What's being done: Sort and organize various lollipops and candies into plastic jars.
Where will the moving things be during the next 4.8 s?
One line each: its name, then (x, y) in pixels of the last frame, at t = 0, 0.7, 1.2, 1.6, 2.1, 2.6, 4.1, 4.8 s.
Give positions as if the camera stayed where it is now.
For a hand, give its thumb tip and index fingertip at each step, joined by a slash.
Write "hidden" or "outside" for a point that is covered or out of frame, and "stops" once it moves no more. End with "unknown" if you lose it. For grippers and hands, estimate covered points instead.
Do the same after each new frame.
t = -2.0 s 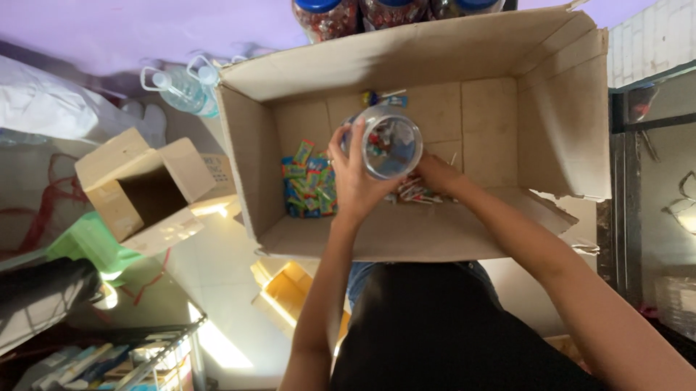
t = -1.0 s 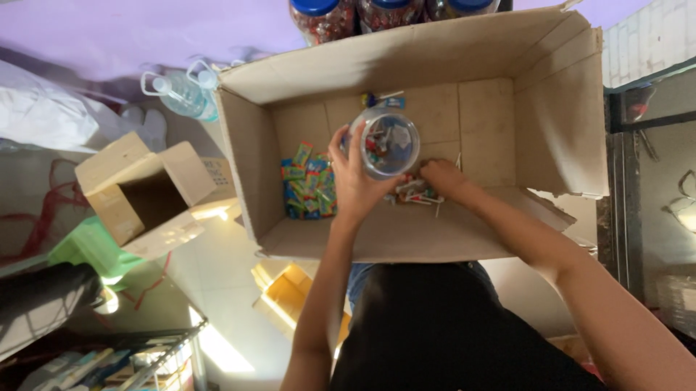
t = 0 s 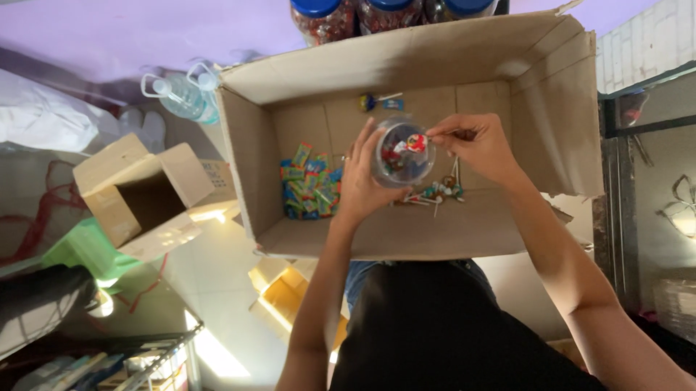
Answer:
clear plastic jar with blue label: (400, 153) (400, 151) (399, 151) (398, 150) (398, 152) (395, 152) (385, 141) (380, 139)
large yellow and blue lollipop: (368, 102) (368, 102) (368, 102) (368, 102) (368, 102) (368, 102) (368, 102) (407, 115)
bunch of green and brown lollipops: hidden hidden hidden (447, 169) (453, 171) (450, 128) hidden hidden
left hand: (405, 190)/(380, 130) (409, 188)/(374, 125) (408, 187)/(377, 126) (410, 186)/(374, 127) (411, 186)/(374, 127) (411, 184)/(374, 126) (400, 176)/(357, 122) (398, 173)/(350, 120)
right hand: (435, 140)/(432, 133) (451, 119)/(448, 119) (449, 204)/(439, 184) (448, 181)/(444, 162) (457, 169)/(450, 159) (481, 127)/(481, 125) (408, 119)/(397, 103) (426, 151)/(427, 147)

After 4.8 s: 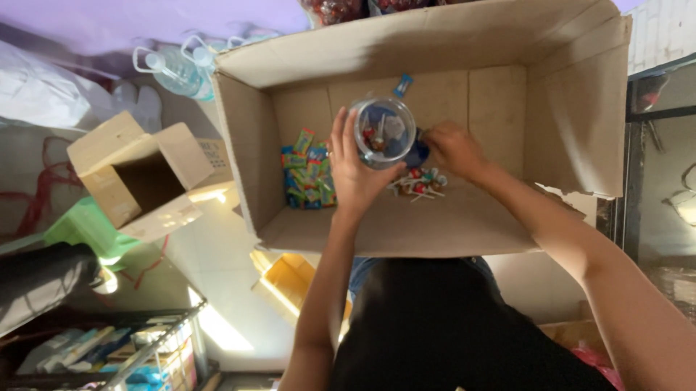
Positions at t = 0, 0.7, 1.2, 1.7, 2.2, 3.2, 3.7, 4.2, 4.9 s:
clear plastic jar with blue label: (383, 131) (385, 134) (388, 137) (388, 140) (394, 147) (402, 156) (396, 146) stops
large yellow and blue lollipop: (409, 107) (445, 120) (443, 128) stops
bunch of red, green and brown lollipops: hidden hidden hidden (429, 169) (431, 145) (407, 152) hidden hidden hidden
bunch of red and brown lollipops: hidden hidden hidden hidden (423, 194) (423, 194) (423, 194) (414, 196) (452, 153)
left hand: (401, 167)/(351, 111) (403, 169)/(356, 113) (404, 171)/(357, 115) (402, 174)/(358, 117) (404, 179)/(373, 121) (413, 189)/(386, 129) (407, 179)/(370, 122) stops
right hand: (428, 141)/(429, 137) (463, 139)/(453, 131) (411, 200)/(399, 187) (440, 169)/(433, 164) (457, 139)/(457, 134) (421, 153)/(415, 145) (435, 205)/(430, 194) (417, 199)/(403, 194) (462, 148)/(462, 144)

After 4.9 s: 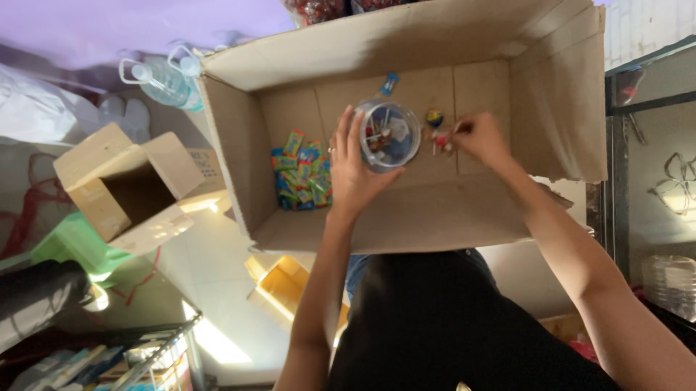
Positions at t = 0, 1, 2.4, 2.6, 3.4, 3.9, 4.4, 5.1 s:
clear plastic jar with blue label: (387, 136) (389, 140) (351, 125) (358, 124) (380, 137) (386, 142) (377, 137) (412, 152)
blue jar lid: (405, 141) (405, 141) (405, 141) (405, 141) hidden hidden hidden (444, 149)
bunch of red and brown lollipops: (443, 141) (406, 127) hidden hidden hidden hidden hidden hidden
left hand: (399, 169)/(359, 112) (399, 175)/(365, 113) (384, 149)/(317, 116) (387, 150)/(320, 116) (394, 169)/(349, 115) (400, 177)/(358, 117) (396, 169)/(346, 117) (432, 187)/(416, 120)
right hand: (456, 139)/(455, 135) (433, 127)/(434, 123) (389, 153)/(389, 153) (370, 166)/(354, 155) (459, 94)/(460, 85) (423, 121)/(415, 96) (399, 170)/(393, 145) (439, 189)/(423, 125)

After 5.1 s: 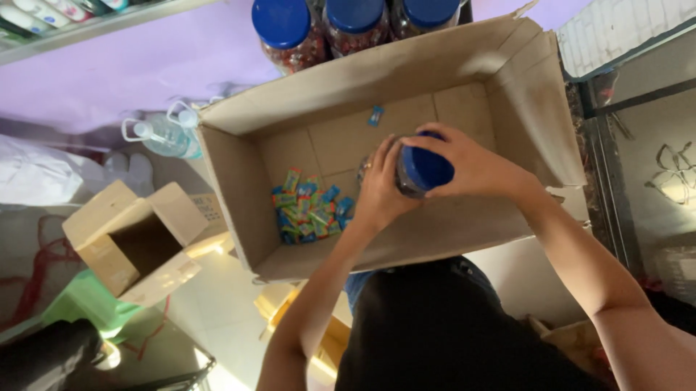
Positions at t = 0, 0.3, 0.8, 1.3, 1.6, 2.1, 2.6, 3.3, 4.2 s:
clear plastic jar with blue label: (400, 168) (398, 168) (400, 168) (401, 165) (398, 165) (400, 165) (400, 164) (399, 163) (454, 117)
blue jar lid: (428, 163) (408, 167) (411, 164) (411, 161) (408, 162) (409, 161) (407, 159) (408, 158) (495, 30)
left hand: (424, 199)/(399, 139) (422, 194)/(392, 141) (421, 197)/(390, 139) (421, 194)/(388, 139) (421, 197)/(388, 138) (420, 192)/(386, 137) (420, 194)/(385, 136) (419, 194)/(385, 133) (391, 131)/(419, 128)
right hand: (429, 201)/(406, 143) (427, 198)/(388, 161) (402, 173)/(437, 146) (403, 174)/(429, 146) (420, 196)/(383, 154) (433, 189)/(381, 150) (395, 189)/(411, 127) (414, 191)/(390, 143) (499, 96)/(482, 13)

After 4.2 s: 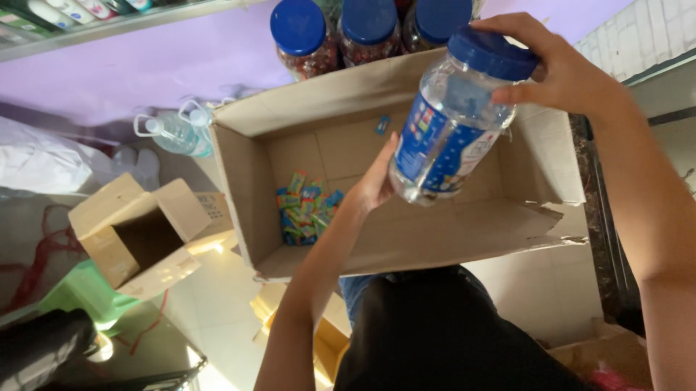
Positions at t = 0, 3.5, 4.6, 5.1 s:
clear plastic jar with blue label: (451, 128) outside stops
blue-lidded jar of red candies: (369, 35) outside outside outside
Kopiko candy jar: (433, 33) (433, 33) (425, 4) outside
blue Kopiko jar lid: (443, 17) (443, 17) outside outside
left hand: (392, 139)/(419, 140) outside outside outside
right hand: (491, 109)/(480, 34) outside outside outside

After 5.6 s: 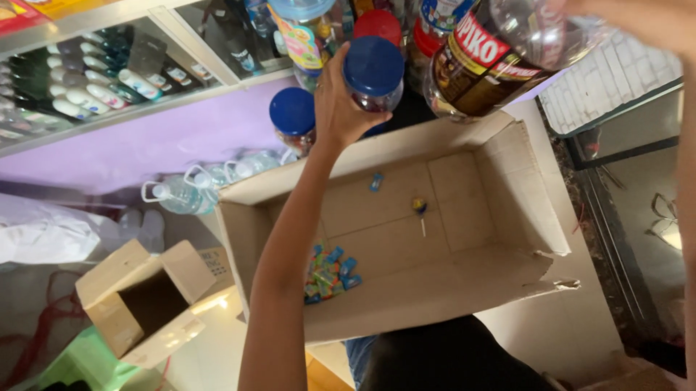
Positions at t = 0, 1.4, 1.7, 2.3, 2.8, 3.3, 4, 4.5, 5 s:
blue-lidded jar of red candies: (373, 80) (362, 102) stops
Kopiko candy jar: (500, 54) (457, 154) (426, 172) (385, 222) (360, 207) (364, 217) (380, 215) (356, 204) (317, 203)
blue Kopiko jar lid: hidden (490, 119) (451, 145) (408, 198) (426, 236) (404, 256) (408, 242) stops
left hand: (386, 117)/(343, 46) (379, 121)/(366, 80) (433, 220)/(405, 118) (398, 259)/(373, 172) (372, 251)/(327, 183) (375, 255)/(333, 198) (401, 260)/(354, 181) (372, 237)/(344, 180) (320, 237)/(320, 176)
right hand: (555, 23)/(567, 13) (485, 164)/(468, 82) (445, 191)/(435, 106) (410, 241)/(384, 169) (431, 262)/(411, 225) (411, 281)/(393, 243) (404, 181)/(377, 186) (398, 212)/(394, 212) (355, 246)/(344, 233)

